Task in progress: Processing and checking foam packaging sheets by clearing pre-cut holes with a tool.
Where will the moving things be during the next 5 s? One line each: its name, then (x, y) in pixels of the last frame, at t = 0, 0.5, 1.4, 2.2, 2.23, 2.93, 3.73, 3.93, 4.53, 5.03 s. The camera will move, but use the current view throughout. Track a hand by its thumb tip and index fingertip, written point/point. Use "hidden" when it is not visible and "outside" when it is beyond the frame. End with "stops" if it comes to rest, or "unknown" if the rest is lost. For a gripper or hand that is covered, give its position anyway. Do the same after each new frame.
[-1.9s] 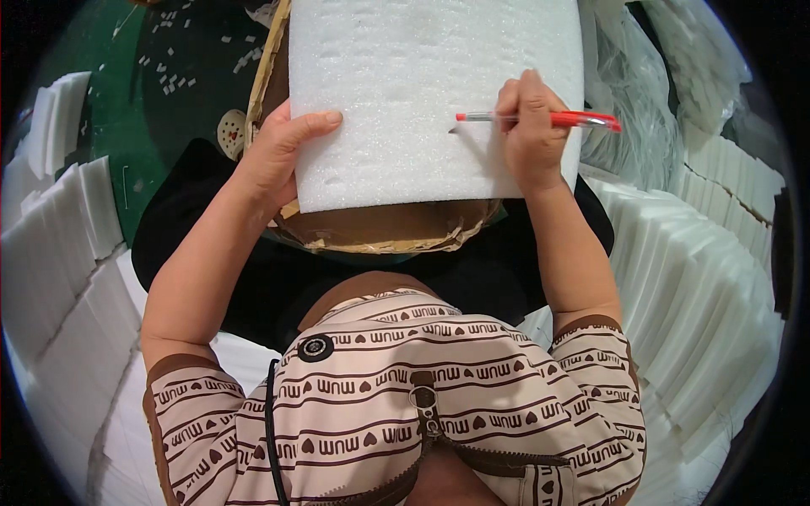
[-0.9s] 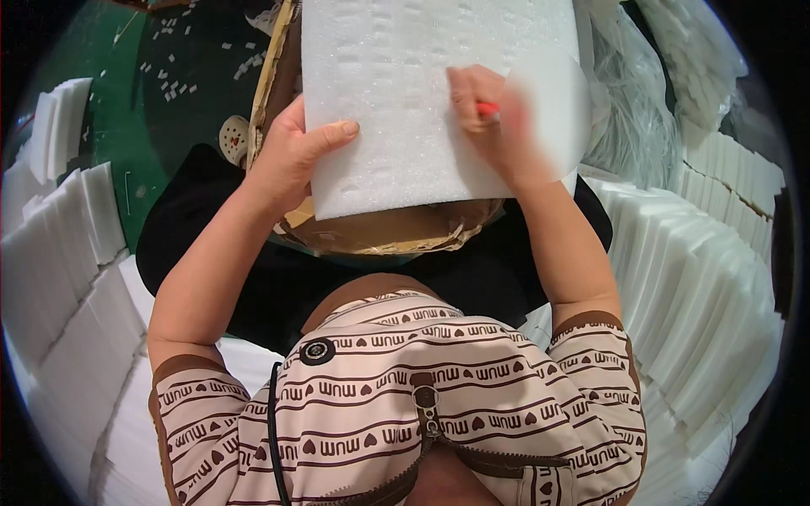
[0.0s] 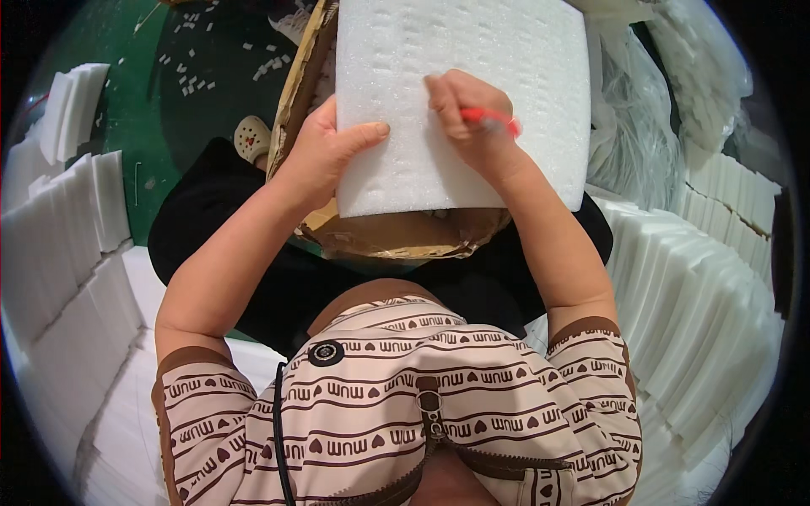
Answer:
white perforated foam sheet: (461, 91) (459, 92) (461, 96) (460, 92) (460, 93) (459, 98) (463, 98) (461, 95) (446, 61) (449, 54)
red pen: (476, 116) (504, 110) (527, 118) (540, 128) (528, 136) (511, 169) (500, 153) (507, 131) (495, 119) (518, 132)
left hand: (386, 134)/(381, 106) (383, 128)/(380, 105) (381, 124)/(379, 100) (378, 120)/(376, 100) (378, 121)/(376, 100) (376, 123)/(373, 101) (386, 129)/(384, 104) (382, 121)/(381, 100) (346, 81)/(351, 80) (348, 79)/(355, 72)
right hand: (449, 84)/(449, 112) (449, 94)/(450, 123) (482, 91)/(481, 121) (502, 93)/(506, 128) (491, 101)/(497, 134) (475, 135)/(475, 158) (453, 121)/(460, 150) (457, 112)/(463, 142) (484, 89)/(466, 113) (513, 98)/(481, 121)

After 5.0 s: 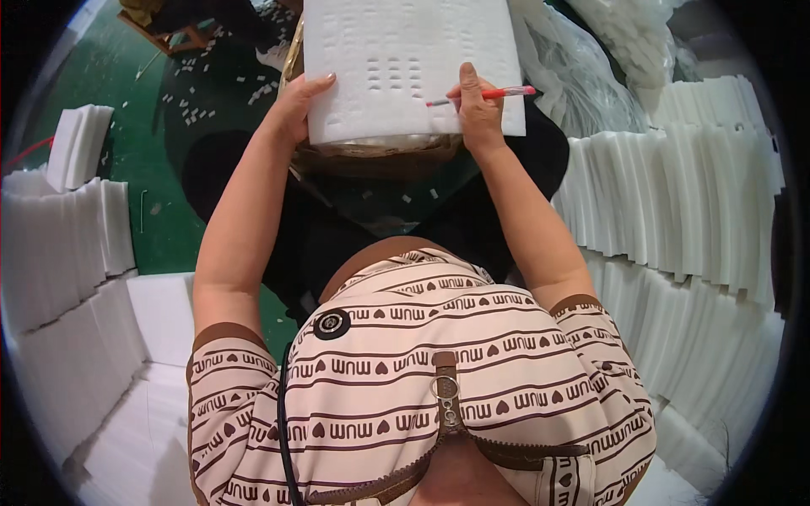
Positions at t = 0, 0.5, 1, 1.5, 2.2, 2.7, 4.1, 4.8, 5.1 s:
white perforated foam sheet: (411, 48) (408, 69) (414, 80) (416, 80) (420, 79) (423, 79) (429, 82) (431, 81) (438, 84)
red pen: (481, 95) (476, 125) (490, 110) (472, 119) (464, 110) (453, 128) (472, 140) (489, 137) (419, 170)
left hand: (331, 79)/(336, 78) (338, 97)/(337, 98) (343, 106)/(341, 105) (354, 105)/(353, 104) unknown
right hand: (468, 66)/(448, 94) (449, 99)/(448, 130) (452, 95)/(454, 126) (437, 103)/(443, 127) (416, 99)/(423, 123) (414, 112)/(427, 134) (446, 124)/(448, 142) (463, 111)/(463, 143) (402, 136)/(411, 154)

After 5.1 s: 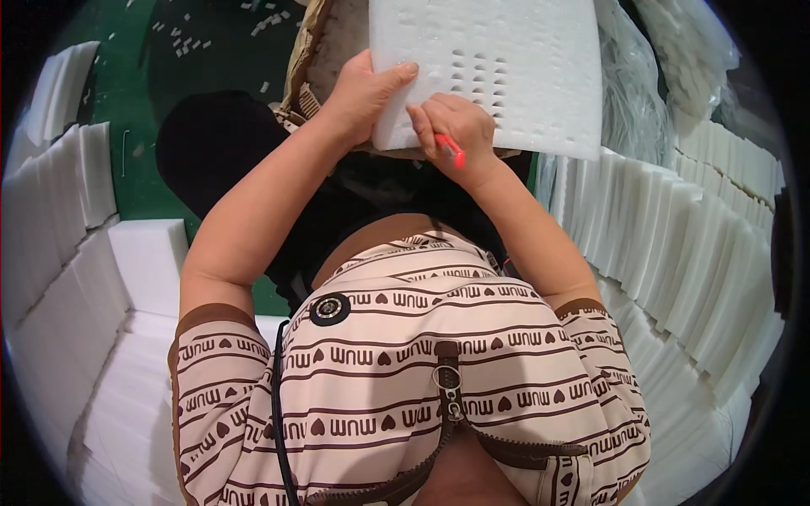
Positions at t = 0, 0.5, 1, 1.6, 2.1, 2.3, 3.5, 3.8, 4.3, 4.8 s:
red pen: (444, 143) (476, 110) (490, 113) (453, 151) (481, 136) (435, 149) (481, 123) (495, 115) (497, 104) (502, 99)
right hand: (432, 101)/(437, 123) (442, 88)/(444, 110) (447, 93)/(450, 117) (427, 110)/(430, 124) (451, 99)/(445, 133) (419, 103)/(425, 127) (456, 79)/(457, 100) (457, 81)/(457, 102) (452, 74)/(453, 96) (461, 72)/(455, 92)

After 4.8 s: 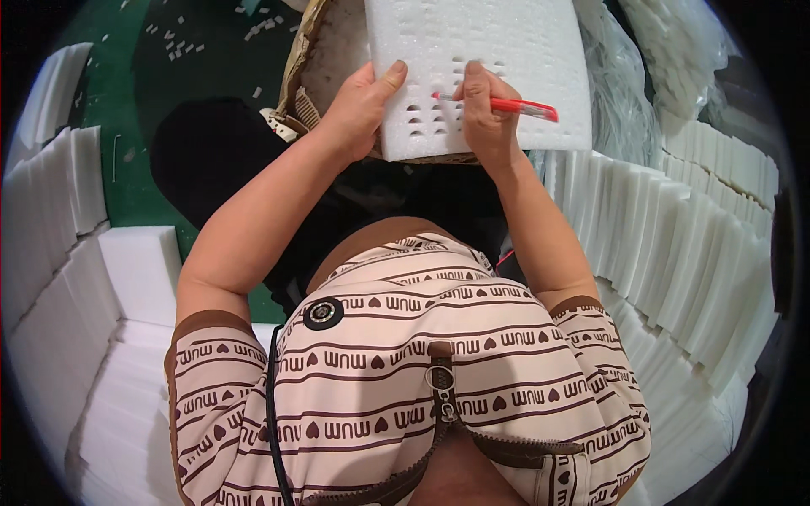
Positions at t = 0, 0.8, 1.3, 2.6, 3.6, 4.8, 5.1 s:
red pen: (495, 104) (486, 88) (467, 89) (507, 72) (518, 88) (500, 60) (468, 43)
left hand: (403, 68)/(413, 73) (406, 67)/(418, 69) (407, 72)/(415, 71) (422, 100)/(413, 58) (420, 98)/(413, 75) (425, 91)/(406, 52) (422, 93)/(405, 54)
right hand: (455, 77)/(449, 97) (444, 63)/(447, 87) (458, 68)/(458, 87) (456, 42)/(445, 70) (478, 52)/(466, 80) (449, 33)/(443, 59) (432, 25)/(436, 55)

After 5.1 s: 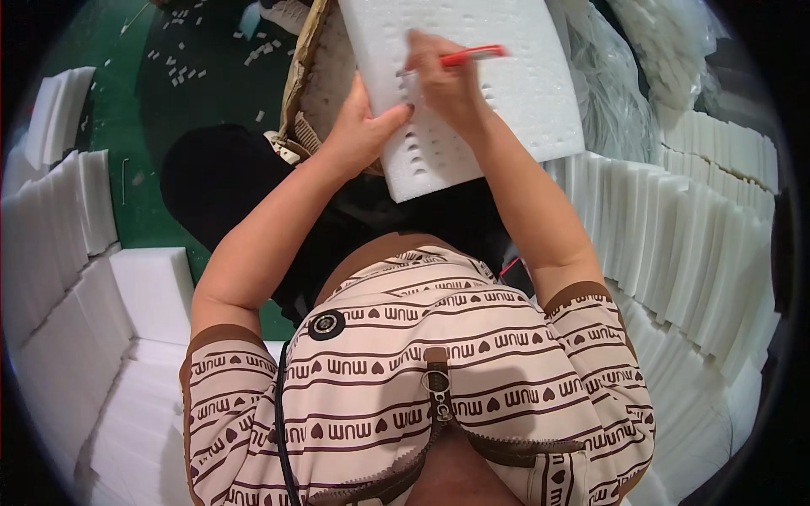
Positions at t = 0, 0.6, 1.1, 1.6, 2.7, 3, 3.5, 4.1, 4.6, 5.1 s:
red pen: (453, 59) (520, 69) (474, 87) (498, 76) (510, 73) (520, 62) (472, 60) (493, 59) (455, 64) (483, 57)
left hand: (413, 111)/(395, 74) (400, 105)/(390, 80) (399, 98)/(391, 81) (397, 98)/(389, 80) (396, 99)/(389, 81) (395, 102)/(388, 81) (405, 105)/(398, 79) (402, 100)/(392, 72) (413, 103)/(400, 67) (409, 104)/(397, 70)
right hand: (418, 45)/(424, 74) (506, 36)/(485, 67) (451, 57)/(452, 90) (453, 60)/(451, 85) (494, 47)/(487, 74) (506, 35)/(495, 62) (452, 46)/(463, 77) (454, 35)/(448, 64) (406, 44)/(409, 71) (456, 27)/(441, 58)

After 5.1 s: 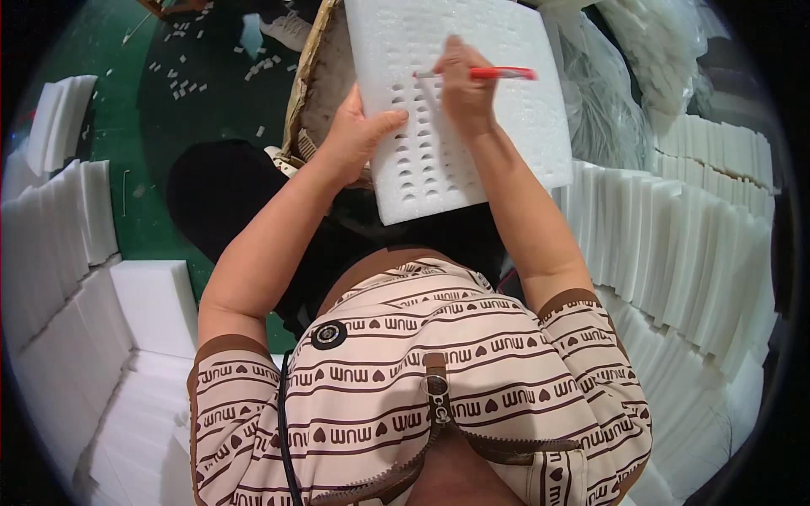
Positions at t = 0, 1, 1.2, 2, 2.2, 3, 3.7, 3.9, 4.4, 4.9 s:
white perforated foam sheet: (457, 96) (452, 95) (455, 97) (450, 103) (449, 100) (452, 102) (457, 104) (459, 107) (458, 108) (454, 113)
red pen: (476, 73) (502, 77) (471, 77) (488, 77) (504, 78) (494, 72) (450, 71) (453, 69) (439, 65) (502, 78)
left hand: (406, 120)/(394, 87) (395, 95)/(389, 81) (397, 99)/(393, 77) (393, 108)/(386, 88) (391, 103)/(384, 84) (398, 104)/(389, 84) (400, 111)/(389, 82) (409, 110)/(394, 78) (404, 112)/(392, 80) (392, 94)/(387, 82)
right hand: (450, 45)/(436, 76) (494, 47)/(471, 75) (442, 55)/(442, 84) (460, 61)/(456, 87) (453, 59)/(453, 84) (465, 44)/(456, 76) (428, 47)/(422, 71) (432, 45)/(424, 69) (409, 48)/(420, 76) (491, 49)/(473, 75)

